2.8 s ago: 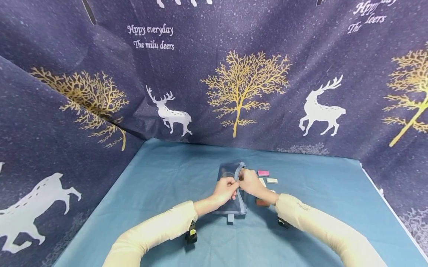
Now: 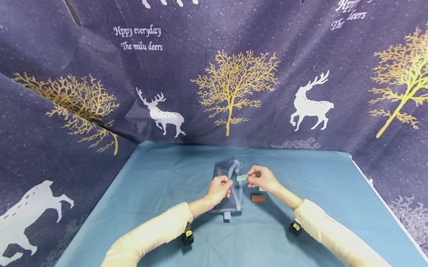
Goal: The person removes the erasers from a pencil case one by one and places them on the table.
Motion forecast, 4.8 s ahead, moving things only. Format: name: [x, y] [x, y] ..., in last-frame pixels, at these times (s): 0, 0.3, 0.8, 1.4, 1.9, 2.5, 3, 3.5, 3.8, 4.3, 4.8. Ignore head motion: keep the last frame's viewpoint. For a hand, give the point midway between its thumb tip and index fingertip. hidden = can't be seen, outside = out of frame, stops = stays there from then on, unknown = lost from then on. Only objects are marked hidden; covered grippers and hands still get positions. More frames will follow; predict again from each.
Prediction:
gray-green eraser: [243, 178] [244, 179] [248, 178] [254, 180] [259, 181] [270, 179] [278, 180] [280, 183] stops
right hand: [247, 178] [249, 179] [253, 177] [256, 177] [260, 176] [268, 173] [277, 173] [278, 176] stops

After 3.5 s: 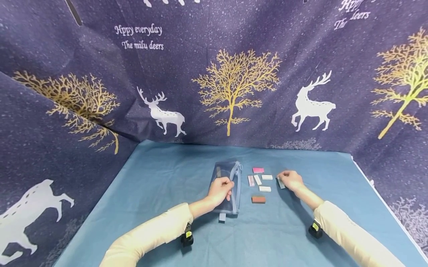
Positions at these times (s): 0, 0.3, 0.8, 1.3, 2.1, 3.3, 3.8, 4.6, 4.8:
right hand: [279, 177] [279, 178] [280, 179] [281, 177] [279, 175] [255, 178] [246, 181] [235, 187] [233, 188]

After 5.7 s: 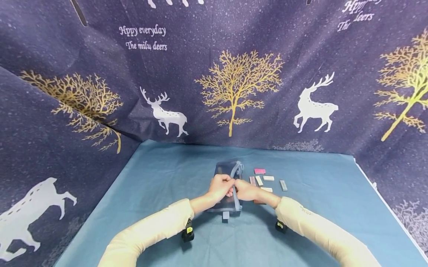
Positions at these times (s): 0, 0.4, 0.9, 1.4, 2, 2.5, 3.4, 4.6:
right hand: [227, 198] [227, 201] [224, 201] [225, 201] [225, 201] [227, 199] [233, 193] [238, 191]

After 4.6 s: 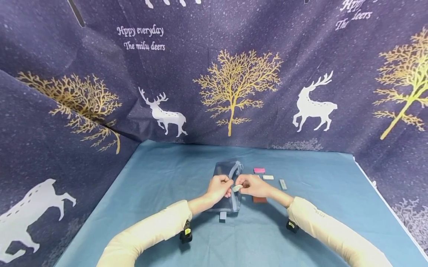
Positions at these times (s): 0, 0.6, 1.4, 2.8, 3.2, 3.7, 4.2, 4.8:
cream rounded eraser: [237, 188] [241, 188] [246, 187] [252, 197] [254, 198] stops
right hand: [237, 190] [241, 190] [245, 189] [252, 200] [254, 201] [255, 200] [248, 193] [247, 184]

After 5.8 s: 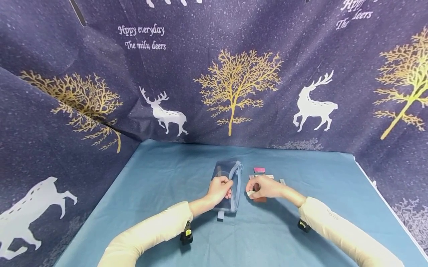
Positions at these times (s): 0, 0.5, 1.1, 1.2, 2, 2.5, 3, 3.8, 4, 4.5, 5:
right hand: [248, 196] [246, 192] [244, 192] [243, 190] [232, 183] [233, 182] [231, 181] [230, 180] [231, 179] [230, 181] [232, 184]

